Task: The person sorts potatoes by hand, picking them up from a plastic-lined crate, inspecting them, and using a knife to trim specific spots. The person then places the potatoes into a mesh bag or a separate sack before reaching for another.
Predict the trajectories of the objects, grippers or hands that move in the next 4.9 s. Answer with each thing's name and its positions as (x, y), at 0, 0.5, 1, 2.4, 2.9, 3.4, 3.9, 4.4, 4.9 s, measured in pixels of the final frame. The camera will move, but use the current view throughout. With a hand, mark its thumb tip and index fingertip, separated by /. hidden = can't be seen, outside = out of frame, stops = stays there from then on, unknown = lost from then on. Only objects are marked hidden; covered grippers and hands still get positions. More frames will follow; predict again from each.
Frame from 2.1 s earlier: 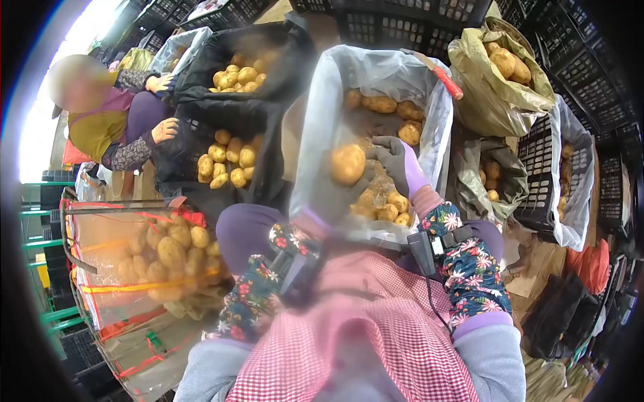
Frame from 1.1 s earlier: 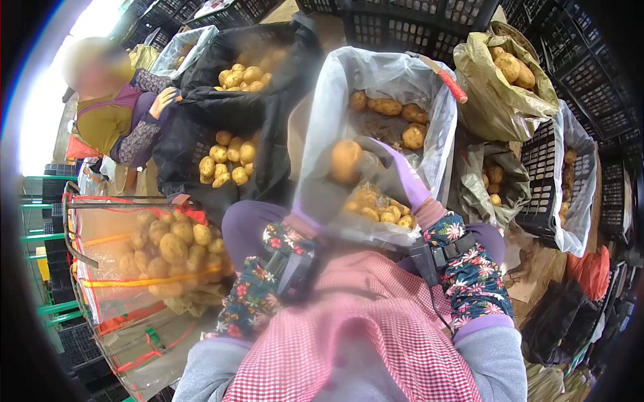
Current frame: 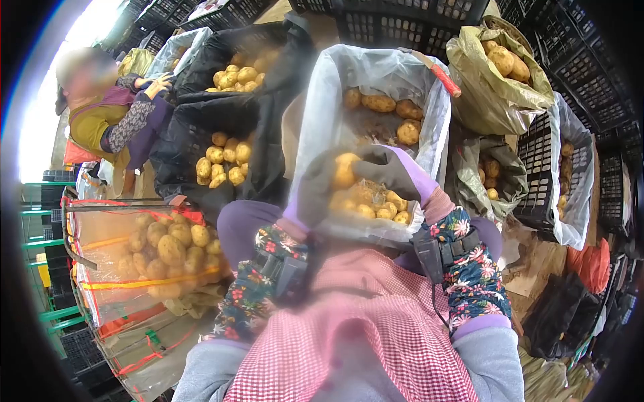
small oval yellow potato: (345, 170) (343, 174) (346, 177) (352, 174) (348, 166) (345, 166) (237, 166) hidden hidden
long yellow potato: (378, 104) (378, 104) (378, 104) (378, 104) (378, 104) (378, 104) (378, 104) (373, 99) (358, 113)
left hand: (338, 167)/(346, 152) (330, 168)/(345, 157) (335, 170)/(345, 159) (342, 169)/(358, 162) (330, 158)/(354, 157) (349, 178)/(350, 166) (226, 136)/(233, 133) (324, 135)/(329, 123) (323, 138)/(329, 127)
right hand: (356, 161)/(353, 160) (355, 170)/(352, 168) (356, 164)/(350, 166) (357, 156)/(358, 150) (349, 166)/(351, 145) (354, 174)/(353, 150) (380, 146)/(382, 135) (384, 116)/(385, 101) (362, 123)/(364, 119)

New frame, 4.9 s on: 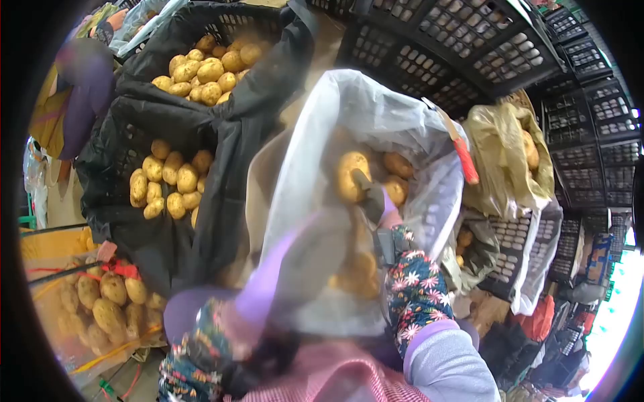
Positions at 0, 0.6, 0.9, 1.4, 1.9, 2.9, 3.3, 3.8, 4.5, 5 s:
long yellow potato: (353, 176) (385, 298) (394, 292) (411, 287) (395, 306) (401, 333) (404, 334) (406, 325) (412, 322) (399, 346)
left hand: (327, 251)/(333, 226) (351, 260)/(347, 225) (365, 257)/(367, 237) (357, 261)/(365, 228) (363, 263)/(379, 251) (359, 266)/(388, 257) (387, 315)/(382, 252) (369, 313)/(373, 255) (389, 306)/(377, 248) (361, 310)/(376, 273)
right hand: (350, 183)/(351, 172) (363, 295)/(375, 255) (364, 284)/(383, 244) (376, 281)/(403, 234) (383, 272)/(391, 241) (380, 299)/(389, 251) (404, 278)/(400, 236) (408, 267)/(389, 247) (421, 265)/(400, 270) (392, 281)/(383, 249)

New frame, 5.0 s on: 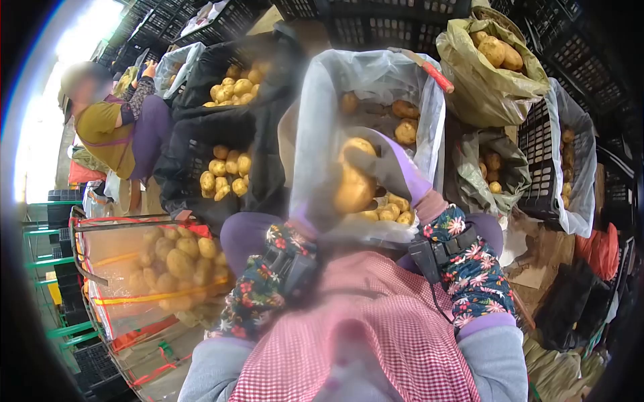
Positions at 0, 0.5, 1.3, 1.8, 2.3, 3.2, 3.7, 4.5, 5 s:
round brownish potato: (348, 103) (348, 103) (348, 103) (348, 103) (348, 103) (348, 103) (355, 102) (366, 159) (364, 164)
left hand: (332, 165)/(357, 156) (322, 158)/(366, 160) (371, 211)/(365, 166) (338, 172)/(367, 165) (341, 176)/(367, 163) (248, 123)/(249, 114) (302, 145)/(304, 130) (332, 160)/(341, 155) (348, 150)/(353, 145)
right hand: (356, 147)/(355, 136) (374, 138)/(371, 130) (349, 161)/(344, 146) (353, 158)/(347, 147) (365, 144)/(360, 140) (369, 150)/(371, 147) (351, 112)/(359, 112) (383, 135)/(360, 144) (361, 175)/(357, 149)

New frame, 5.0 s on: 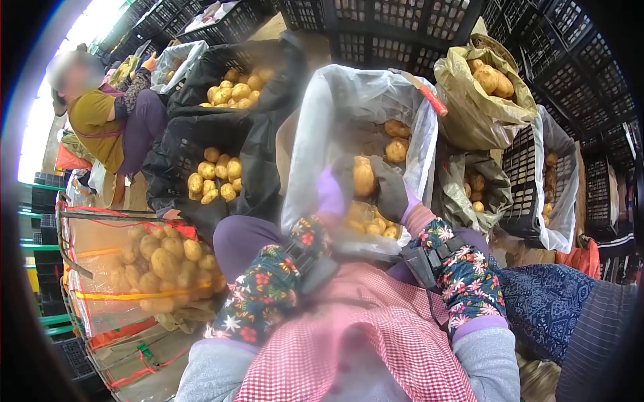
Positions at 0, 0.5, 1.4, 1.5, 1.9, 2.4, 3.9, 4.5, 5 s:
round brownish potato: (362, 177) (357, 176) (346, 173) (345, 172) (297, 158) (58, 244) hidden hidden hidden
large round yellow potato: (396, 150) (396, 150) (396, 150) (396, 150) (396, 150) hidden (378, 169) (347, 178) (349, 182)
left hand: (346, 163)/(350, 159) (355, 195)/(346, 152) (357, 194)/(329, 147) (357, 189)/(330, 147) (275, 152)/(307, 151) (46, 250)/(46, 237) (340, 180)/(333, 154) (356, 205)/(322, 158) (359, 205)/(326, 162)
right hand: (359, 188)/(356, 163) (351, 193)/(361, 167) (364, 153)/(353, 167) (364, 155)/(352, 167) (370, 154)/(361, 157) (379, 151)/(372, 154) (380, 138)/(361, 144) (342, 180)/(347, 154) (352, 166)/(358, 152)

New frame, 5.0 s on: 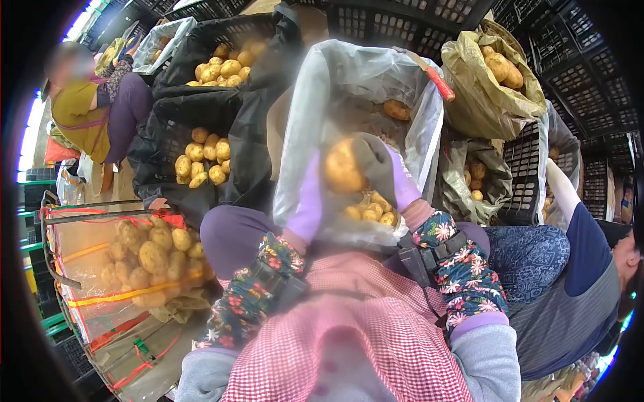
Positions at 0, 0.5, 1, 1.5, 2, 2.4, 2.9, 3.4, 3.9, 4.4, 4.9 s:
large round yellow potato: (346, 166) (352, 170) (358, 172) (347, 168) (350, 164) (334, 163) (341, 166) (339, 173) (432, 89) (505, 83) (508, 82)
left hand: (359, 196)/(323, 147) (361, 201)/(335, 148) (362, 200)/(337, 149) (334, 163)/(343, 160) (317, 154)/(330, 153) (307, 147)/(338, 144) (326, 155)/(337, 148) (356, 191)/(355, 165) (321, 134)/(344, 144) (309, 139)/(317, 146) (303, 116)/(312, 116)
right hand: (352, 153)/(358, 136) (371, 140)/(359, 148) (369, 139)/(364, 153) (365, 143)/(350, 147) (367, 141)/(342, 147) (370, 137)/(364, 148) (356, 152)/(348, 148) (368, 142)/(366, 127) (458, 79)/(437, 71) (512, 86)/(518, 81) (358, 175)/(359, 176)

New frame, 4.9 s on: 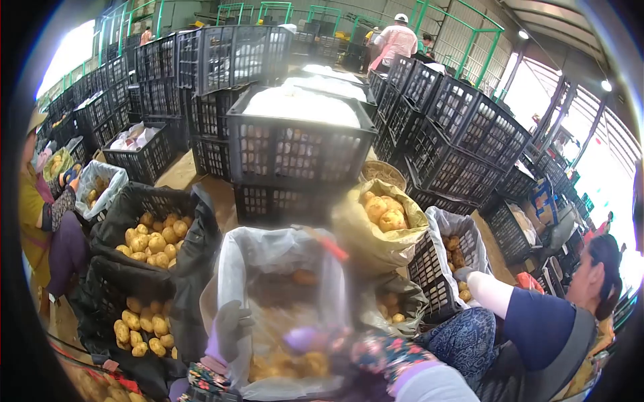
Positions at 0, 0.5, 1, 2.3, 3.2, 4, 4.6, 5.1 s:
medium oval yellow potato: hidden hidden hidden hidden (289, 329) (264, 319) (274, 318) (276, 312)
small golden potato: hidden hidden hidden (256, 320) hidden (260, 347) stops
left hand: (233, 308)/(239, 304) (241, 318)/(248, 309) (258, 327)/(261, 315) (255, 318)/(255, 311) (267, 335)/(261, 317) (262, 326)/(274, 317) (253, 322)/(267, 324) (267, 332)/(261, 312)
right hand: (287, 342)/(288, 342) (290, 365)/(291, 361) (283, 372)/(285, 367) (278, 317)/(278, 332) (291, 324)/(282, 321) (292, 316)/(297, 299) (282, 317)/(272, 309) (283, 309)/(275, 308)

